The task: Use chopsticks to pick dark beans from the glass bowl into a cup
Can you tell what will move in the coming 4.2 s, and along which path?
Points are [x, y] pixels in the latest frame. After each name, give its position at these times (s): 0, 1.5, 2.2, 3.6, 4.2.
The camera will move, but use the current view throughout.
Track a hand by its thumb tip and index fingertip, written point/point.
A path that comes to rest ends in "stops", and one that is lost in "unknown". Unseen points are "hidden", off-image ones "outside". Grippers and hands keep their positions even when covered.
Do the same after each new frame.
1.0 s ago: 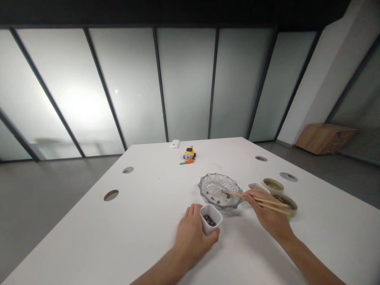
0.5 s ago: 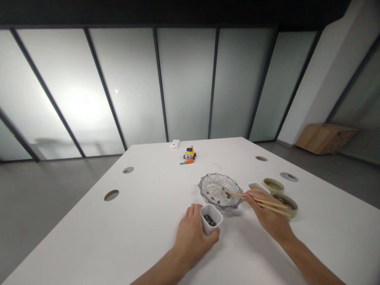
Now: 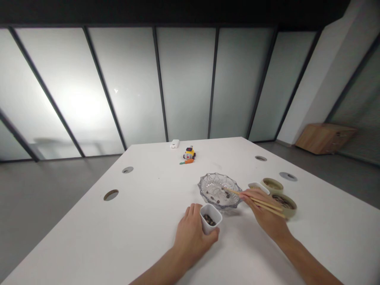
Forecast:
pair of wooden chopsticks: [254, 200] [274, 198] [260, 200] [268, 206] [270, 206]
left hand: [212, 230]/[206, 218] [212, 230]/[206, 218] [212, 230]/[206, 219] [216, 232]/[207, 219] [219, 236]/[209, 222]
right hand: [242, 195]/[239, 196] [258, 190]/[253, 194] [247, 193]/[245, 198] [252, 199]/[249, 200] [255, 200]/[253, 204]

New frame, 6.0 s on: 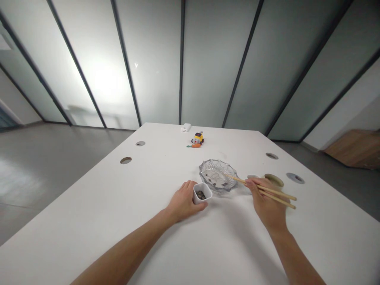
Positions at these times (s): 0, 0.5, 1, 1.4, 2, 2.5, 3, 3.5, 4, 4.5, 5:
pair of wooden chopsticks: [260, 188] [254, 190] [253, 191] [268, 196] [254, 190] [251, 190] [251, 188] [251, 188] [246, 182] [235, 167] [238, 166]
dark bean: [223, 186] [223, 186] [224, 183] [209, 179] hidden hidden hidden hidden hidden hidden hidden
right hand: [247, 180]/[245, 183] [241, 182]/[240, 188] [239, 185]/[237, 189] [250, 182]/[243, 188] [241, 182]/[240, 188] [238, 182]/[238, 188] [239, 182]/[238, 187] [238, 181]/[239, 187] [233, 175]/[235, 183] [224, 164]/[226, 170] [228, 162]/[230, 170]

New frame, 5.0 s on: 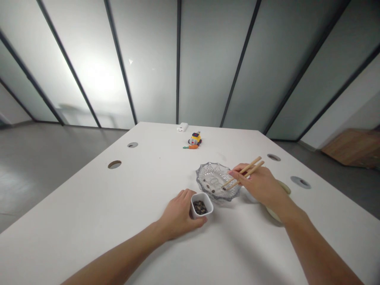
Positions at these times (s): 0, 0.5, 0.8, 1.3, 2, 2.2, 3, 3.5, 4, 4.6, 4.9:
pair of wooden chopsticks: [242, 174] [247, 175] [249, 174] [249, 175] [256, 173] [267, 172] [242, 176] [232, 175] [240, 176] stops
dark bean: [224, 189] [227, 188] [229, 190] [229, 189] [223, 182] [210, 184] hidden hidden hidden hidden hidden
right hand: [230, 170]/[232, 178] [233, 173]/[234, 179] [234, 173]/[237, 180] [234, 175]/[236, 182] [237, 169]/[240, 176] [241, 169]/[242, 177] [232, 164]/[243, 180] [223, 170]/[225, 177] [226, 170]/[233, 179] [227, 172]/[233, 180] [228, 173]/[233, 180]

